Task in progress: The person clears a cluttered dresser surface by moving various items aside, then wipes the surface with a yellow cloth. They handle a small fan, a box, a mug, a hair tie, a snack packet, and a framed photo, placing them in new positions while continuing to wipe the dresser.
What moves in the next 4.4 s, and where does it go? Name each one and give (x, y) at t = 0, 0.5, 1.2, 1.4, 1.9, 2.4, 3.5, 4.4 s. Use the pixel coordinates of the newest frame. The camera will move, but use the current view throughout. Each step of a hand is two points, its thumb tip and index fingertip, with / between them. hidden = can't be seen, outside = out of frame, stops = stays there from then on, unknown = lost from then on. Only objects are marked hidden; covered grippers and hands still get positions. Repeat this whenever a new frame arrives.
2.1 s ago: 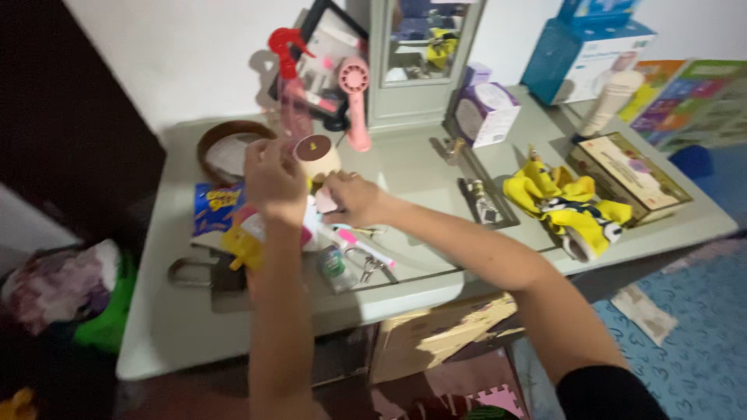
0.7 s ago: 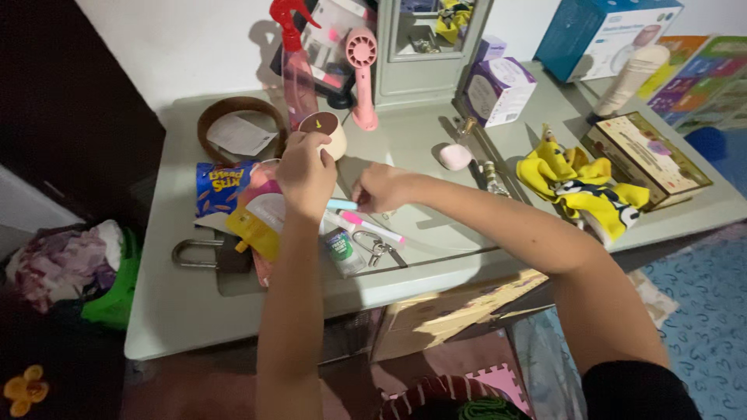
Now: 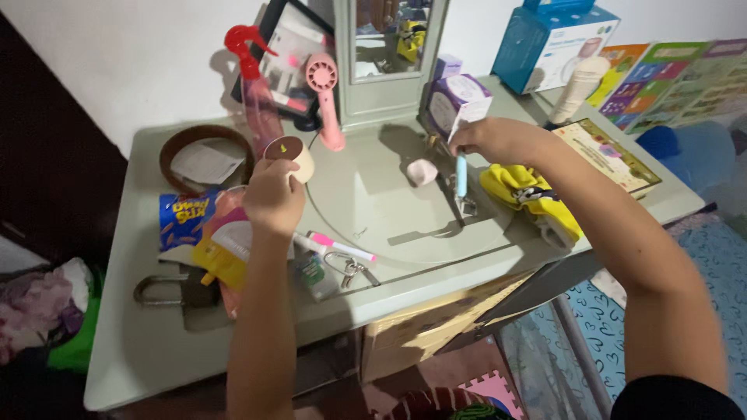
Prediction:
light blue handled tool: (461, 173) (511, 203) (516, 192) stops
thin metal tool: (361, 232) (361, 232) (364, 227) (366, 225) (353, 225) (400, 237) stops
pink and white marker: (341, 246) (341, 246) (341, 246) (341, 246) (341, 246) (341, 246) (388, 190) (479, 142)
left hand: (290, 176)/(293, 167) (291, 176)/(293, 166) (295, 172)/(294, 162) (294, 173)/(294, 163) (299, 175)/(299, 166) (302, 180)/(304, 171) (306, 178)/(308, 170) (303, 171)/(302, 164)
right hand: (475, 149)/(455, 153) (505, 192)/(495, 192) (380, 228)/(373, 220) (368, 232)/(363, 227) (370, 229)/(364, 222) (402, 229)/(401, 226) (410, 215)/(408, 207) (494, 156)/(496, 151)

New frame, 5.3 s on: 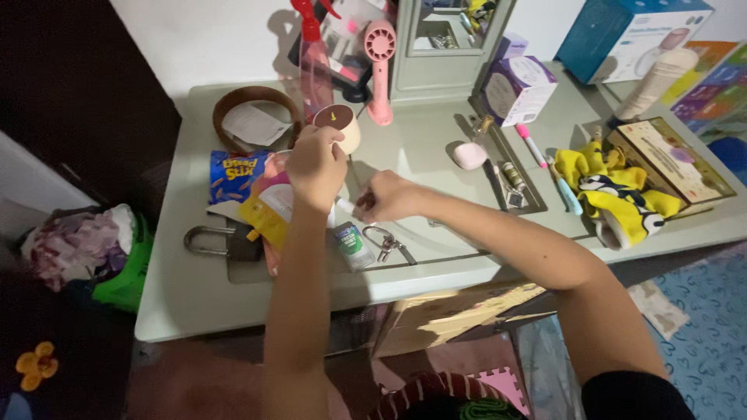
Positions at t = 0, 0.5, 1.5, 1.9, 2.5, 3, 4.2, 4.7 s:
tiny white tube with red tip: (349, 209) (432, 185) stops
keys on a ring: (389, 245) (389, 245) (418, 182) (467, 183) (439, 197) stops
small clear bottle with green label: (353, 244) (353, 244) (353, 244) (353, 244) (353, 244) (367, 232) (469, 203) (469, 203)
left hand: (336, 144)/(338, 137) (337, 144)/(339, 138) (338, 144)/(342, 137) (337, 146)/(340, 141) (342, 146)/(344, 142) (334, 144)/(336, 139) (335, 149)/(336, 144) (313, 136)/(316, 136)
right hand: (361, 219)/(362, 208) (431, 200)/(430, 192) (440, 188)/(428, 177) (466, 172)/(471, 174) (388, 279)/(356, 225) (387, 257)/(352, 218) (482, 188)/(465, 163) (484, 137)/(474, 132)

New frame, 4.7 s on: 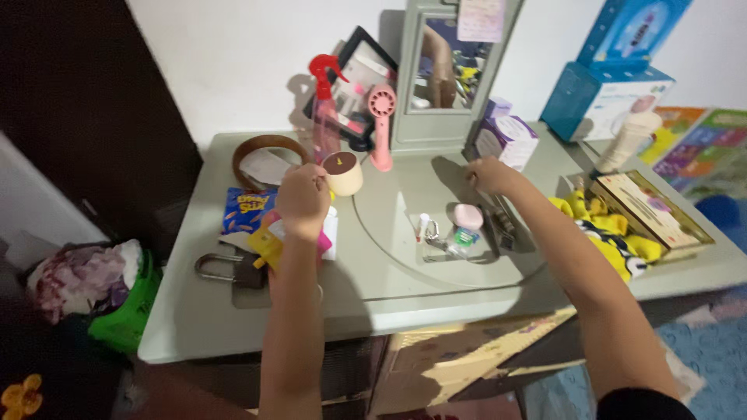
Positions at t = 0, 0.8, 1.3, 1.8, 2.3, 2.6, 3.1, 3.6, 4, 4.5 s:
small glass bottle with gold cap: (474, 178) (478, 193) stops
round cream container with brown top: (342, 173) (336, 170) (426, 179) (424, 190) stops
yellow and pink spouted pouch: (274, 241) (274, 241) (274, 241) (290, 238) (315, 192) (333, 179) (485, 124) (535, 121) (564, 128) (595, 131)
left hand: (319, 175)/(323, 175) (319, 174)/(323, 172) (267, 174)/(268, 168) (276, 213)/(256, 207) (284, 168)/(278, 156) (311, 161)/(325, 160) (336, 166)/(335, 169) (354, 172)/(354, 171) (352, 171)/(352, 166) (350, 169)/(349, 166)
right hand: (475, 181)/(466, 177) (331, 187)/(344, 160) (428, 188)/(425, 148) (429, 197)/(431, 172) (372, 231)/(353, 179) (372, 179)/(362, 164) (508, 116)/(509, 110) (560, 118)/(564, 109) (587, 128)/(595, 120) (621, 132)/(623, 129)

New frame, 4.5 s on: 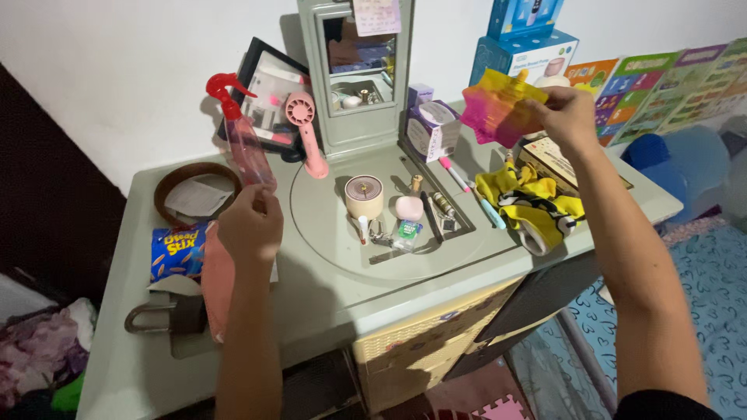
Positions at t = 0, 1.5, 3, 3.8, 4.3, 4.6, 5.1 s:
yellow and pink spouted pouch: (503, 107) (383, 137) (424, 244) stops
salmon pink face mask: (217, 278) (217, 278) (217, 278) (282, 171) (340, 175) (344, 193) (342, 179)
left hand: (265, 191)/(266, 188) (202, 193)/(208, 191) (162, 195)/(169, 191) (171, 195)/(172, 190) (189, 195)/(192, 194) (224, 193)/(223, 190) (298, 229)/(274, 217)
right hand: (529, 104)/(531, 100) (404, 127)/(402, 125) (291, 243)/(278, 234) (300, 160)/(303, 145) (340, 167)/(348, 157) (328, 177)/(336, 171) (332, 184)/(334, 167)

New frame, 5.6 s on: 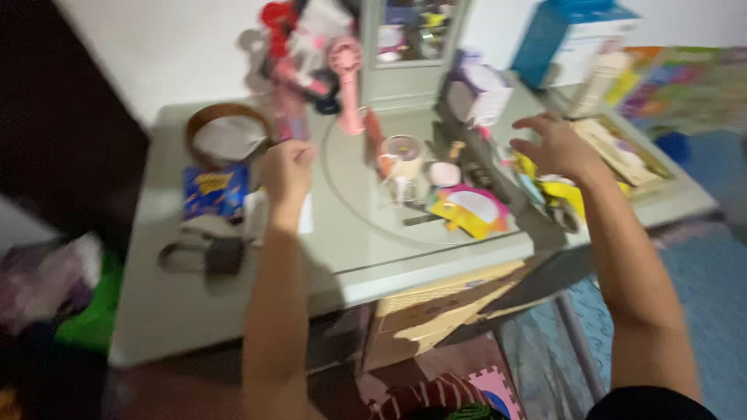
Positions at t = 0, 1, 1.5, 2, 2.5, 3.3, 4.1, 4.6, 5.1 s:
yellow printed cloth: (557, 194) (604, 56) (337, 209) (330, 227) (332, 235) stops
white printed paper slip: (280, 213) (280, 213) (280, 213) (280, 213) (235, 244) (407, 57) hidden hidden hidden
left hand: (314, 148)/(309, 148) (304, 137)/(301, 134) (237, 157)/(239, 155) (204, 158)/(208, 161) (211, 156)/(208, 154) (208, 156)/(208, 154) (202, 148)/(197, 151) (208, 150)/(206, 151) (218, 157)/(216, 155)
right hand: (513, 147)/(515, 127) (626, 79)/(639, 51) (325, 227)/(326, 195) (316, 231)/(320, 211) (261, 255)/(232, 227) (402, 77)/(408, 75) (354, 80)/(352, 111) (360, 54)/(373, 85) (272, 189)/(246, 192)

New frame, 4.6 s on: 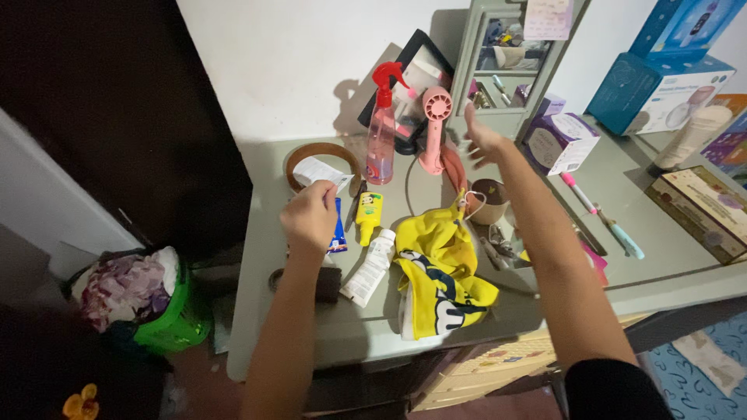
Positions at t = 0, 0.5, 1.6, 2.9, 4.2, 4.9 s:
small yellow glue bottle: (369, 215) (369, 215) (512, 204) stops
white squeeze tube: (370, 268) (370, 268) (370, 268) (447, 205) (576, 171) (576, 171)
left hand: (333, 187)/(330, 188) (340, 194)/(338, 192) (354, 195)/(349, 194) (350, 201)/(346, 200) (363, 193)/(360, 193) (314, 185)/(311, 184)
right hand: (463, 109)/(464, 135) (372, 225)/(349, 226) (512, 217)/(508, 193) (447, 233)/(440, 206) (492, 249)/(490, 214) (343, 303)/(338, 265)

